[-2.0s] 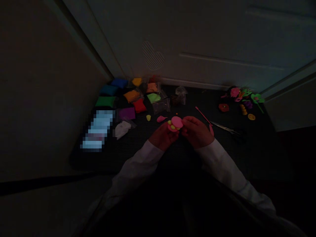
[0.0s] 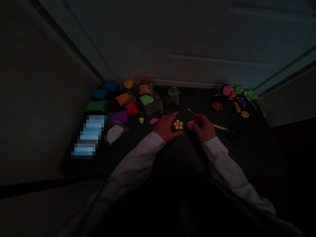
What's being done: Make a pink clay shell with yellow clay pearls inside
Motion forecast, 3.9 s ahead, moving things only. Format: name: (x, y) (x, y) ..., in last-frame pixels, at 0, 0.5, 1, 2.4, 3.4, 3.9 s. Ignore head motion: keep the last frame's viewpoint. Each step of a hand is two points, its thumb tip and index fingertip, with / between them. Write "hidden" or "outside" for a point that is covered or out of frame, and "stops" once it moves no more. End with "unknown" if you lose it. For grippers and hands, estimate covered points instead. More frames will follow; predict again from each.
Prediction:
flat pink clay disc: (191, 125) (190, 125) hidden hidden (186, 141) (184, 145)
left hand: (183, 133)/(181, 113) (183, 131)/(183, 116) (177, 131)/(181, 125) (174, 125)/(174, 123) (174, 118)/(173, 111) (174, 118)/(173, 113)
right hand: (193, 120)/(193, 115) (188, 124)/(188, 120) (183, 130)/(183, 125) (184, 125)/(185, 119) (183, 143)/(185, 135) (185, 157)/(186, 139)

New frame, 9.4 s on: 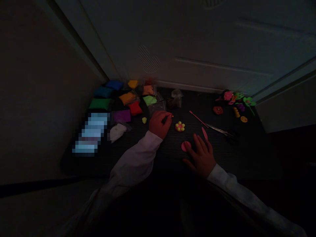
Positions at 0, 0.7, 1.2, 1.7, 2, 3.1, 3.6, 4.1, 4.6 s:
flat pink clay disc: (186, 146) (186, 146) (186, 146) (186, 146) (189, 144) (186, 56) (189, 56) (192, 59) (183, 64)
left hand: (173, 116)/(171, 115) (172, 116)/(171, 115) (172, 116)/(171, 115) (173, 116)/(172, 115) (175, 115)/(176, 115) (185, 64)/(187, 51) (185, 63)/(186, 49) (188, 64)/(190, 54) (181, 70)/(184, 60)
right hand: (184, 161)/(184, 143) (185, 159)/(186, 143) (186, 157)/(188, 142) (186, 154)/(189, 140) (187, 147)/(190, 138) (191, 60)/(187, 59) (192, 60)/(187, 50) (190, 61)/(188, 55) (184, 62)/(185, 61)

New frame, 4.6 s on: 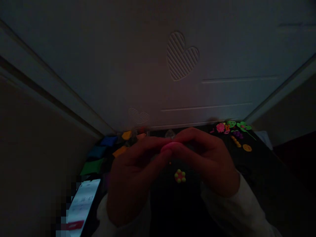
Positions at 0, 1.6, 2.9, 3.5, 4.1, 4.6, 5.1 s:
flat pink clay disc: (171, 147) (164, 140) (169, 139) (169, 144) (166, 138) (154, 132) (159, 134)
left hand: (169, 151)/(170, 142) (161, 143)/(162, 136) (168, 144)/(167, 138) (170, 148)/(170, 142) (165, 146)/(158, 129) (154, 138)/(138, 118) (158, 140)/(146, 120)
right hand: (171, 152)/(171, 147) (166, 147)/(163, 144) (170, 147)/(169, 140) (172, 152)/(171, 145) (171, 153)/(170, 136) (179, 150)/(180, 151) (178, 151)/(186, 152)

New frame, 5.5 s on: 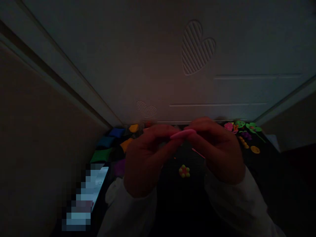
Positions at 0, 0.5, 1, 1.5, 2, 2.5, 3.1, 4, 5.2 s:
flat pink clay disc: (183, 134) (185, 133) (180, 136) (183, 131) (183, 132) (185, 134) (173, 127) (180, 131) (179, 126)
left hand: (178, 142)/(179, 134) (181, 142)/(181, 135) (179, 144)/(181, 137) (181, 143)/(181, 136) (179, 141)/(181, 133) (182, 144)/(183, 136) (174, 133)/(175, 128) (180, 132)/(183, 128) (178, 131)/(179, 126)
right hand: (188, 138)/(185, 132) (187, 137)/(183, 130) (183, 141)/(178, 135) (186, 134)/(185, 130) (183, 137)/(181, 129) (186, 133)/(183, 132) (190, 141)/(191, 116) (184, 136)/(182, 135) (183, 135)/(181, 130)

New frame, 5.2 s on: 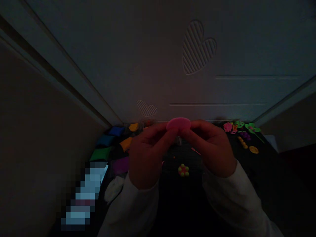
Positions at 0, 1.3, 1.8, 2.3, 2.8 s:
left hand: (178, 129)/(178, 125) (183, 133)/(183, 127) (181, 132)/(182, 130) (177, 126)/(182, 128) (180, 125)/(185, 129)
right hand: (182, 133)/(180, 128) (184, 130)/(180, 128) (182, 132)/(180, 130) (180, 136)/(178, 133) (179, 139)/(177, 134)

